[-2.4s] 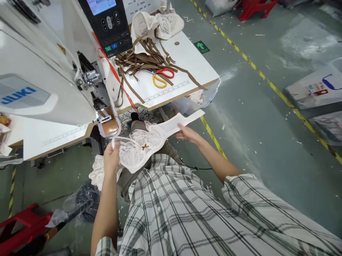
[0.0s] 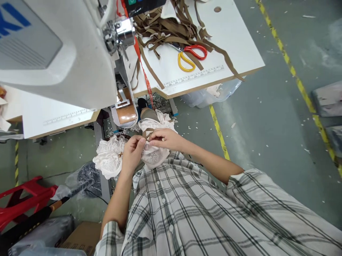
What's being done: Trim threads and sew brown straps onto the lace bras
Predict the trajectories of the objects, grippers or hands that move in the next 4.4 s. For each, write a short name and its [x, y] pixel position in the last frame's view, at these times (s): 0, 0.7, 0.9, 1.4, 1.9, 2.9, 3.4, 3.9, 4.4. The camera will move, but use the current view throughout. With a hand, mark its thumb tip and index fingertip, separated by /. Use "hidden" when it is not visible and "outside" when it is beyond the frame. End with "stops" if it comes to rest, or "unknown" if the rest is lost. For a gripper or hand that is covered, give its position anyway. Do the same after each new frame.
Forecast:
white lace bra with brown bow: [156, 142] [158, 138] [161, 137] [159, 137] [147, 132] [143, 134] [135, 138] [140, 139] [140, 134]
left hand: [142, 137]/[143, 142] [130, 140]/[132, 145] [130, 139]/[132, 143] [154, 144]/[159, 131] [149, 146]/[150, 154] [150, 149]/[147, 151] [149, 149]/[151, 147] [144, 146]/[147, 146] [145, 146]/[147, 146]
right hand: [151, 138]/[151, 138] [168, 121]/[164, 120] [169, 123]/[164, 121] [158, 142]/[154, 142] [157, 141]/[156, 143] [156, 141]/[154, 144] [156, 149]/[152, 142] [180, 115]/[177, 120] [157, 136]/[155, 137]

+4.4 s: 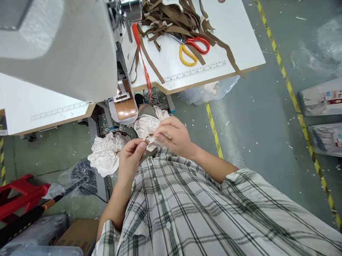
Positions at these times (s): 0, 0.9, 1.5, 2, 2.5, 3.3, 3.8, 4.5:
white lace bra with brown bow: [151, 130] [164, 132] [154, 127] [149, 132] [154, 124] stops
white lace bra with brown bow: [106, 154] [106, 154] [106, 154] [96, 165] [83, 186] [98, 193] [84, 189] [110, 169]
left hand: [144, 143]/[146, 143] [161, 147]/[153, 132] [148, 142]/[147, 132] [99, 169]/[97, 172] [100, 172]/[105, 167] [101, 184]/[105, 173] [97, 177]/[100, 166] [91, 192]/[90, 198]
right hand: [158, 133]/[156, 134] [176, 119]/[170, 126] [163, 116]/[167, 102] [148, 135]/[148, 124] [121, 153]/[121, 148] [114, 146]/[117, 145] [124, 139]/[123, 136] [192, 107]/[185, 121]

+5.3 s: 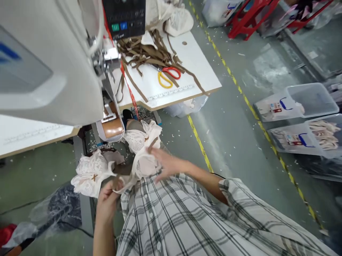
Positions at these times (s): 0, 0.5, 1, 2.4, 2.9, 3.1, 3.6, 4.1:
white lace bra with brown bow: [143, 164] [189, 93] hidden hidden hidden hidden hidden hidden
white lace bra with brown bow: [94, 173] [94, 172] [100, 173] [136, 169] [133, 161] [132, 163] [131, 159] [133, 165]
left hand: [121, 188]/[117, 194] [79, 182]/[78, 181] [86, 195]/[87, 200] [122, 178]/[118, 167] [117, 167]/[119, 177] [113, 168]/[114, 183] [111, 173]/[114, 178] [116, 186]/[117, 194]
right hand: [156, 179]/[147, 156] [210, 47]/[197, 51] [138, 109]/[141, 112] [125, 163]/[128, 152] [127, 167]/[133, 157] [128, 171]/[134, 161] [127, 168]/[125, 158] [127, 166]/[127, 168]

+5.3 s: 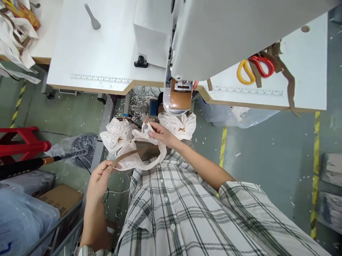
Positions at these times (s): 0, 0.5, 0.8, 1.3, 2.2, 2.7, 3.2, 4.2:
white lace bra with brown bow: [140, 149] [147, 148] [154, 139] [143, 136] [155, 125] [166, 122] [169, 120] [172, 121]
red and yellow scissors: [252, 68] [252, 68] [252, 68] [257, 51] [276, 92] [181, 140] [179, 138] [178, 140]
right hand: [147, 133]/[142, 125] [159, 132]/[152, 120] [168, 127]/[162, 116] [254, 60]/[262, 46] [270, 104]/[281, 89] [185, 153]/[181, 129] [183, 151]/[178, 127] [179, 142]/[177, 125]

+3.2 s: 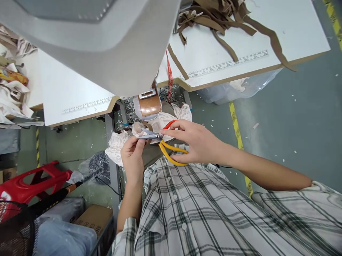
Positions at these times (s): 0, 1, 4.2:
white lace bra with brown bow: [148, 129] [152, 128] [143, 138]
red and yellow scissors: [168, 140] [169, 142] [250, 9]
left hand: [143, 139]/[141, 135] [149, 138]/[149, 136] [132, 134]/[131, 135]
right hand: [172, 153]/[159, 132] [167, 145]/[161, 129] [215, 45]/[211, 42]

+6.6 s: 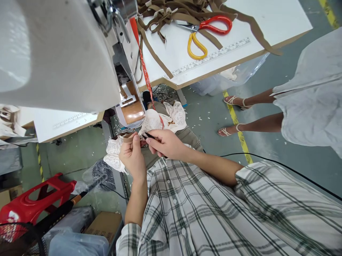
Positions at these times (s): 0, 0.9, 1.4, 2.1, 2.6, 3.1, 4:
small black thread snips: [150, 137] [151, 140] [151, 138] [153, 137] [152, 138] [157, 134] [158, 134]
left hand: [136, 135]/[136, 133] [137, 136]/[137, 134] [137, 136]/[138, 134] [138, 137]/[138, 135] [139, 138]/[140, 135] [139, 137]/[140, 135] [143, 138]/[145, 136]
right hand: [147, 141]/[150, 147] [149, 144]/[154, 149] [149, 143]/[153, 148] [148, 142]/[155, 149] [148, 143]/[154, 148] [151, 139]/[153, 139] [153, 140]/[154, 139]

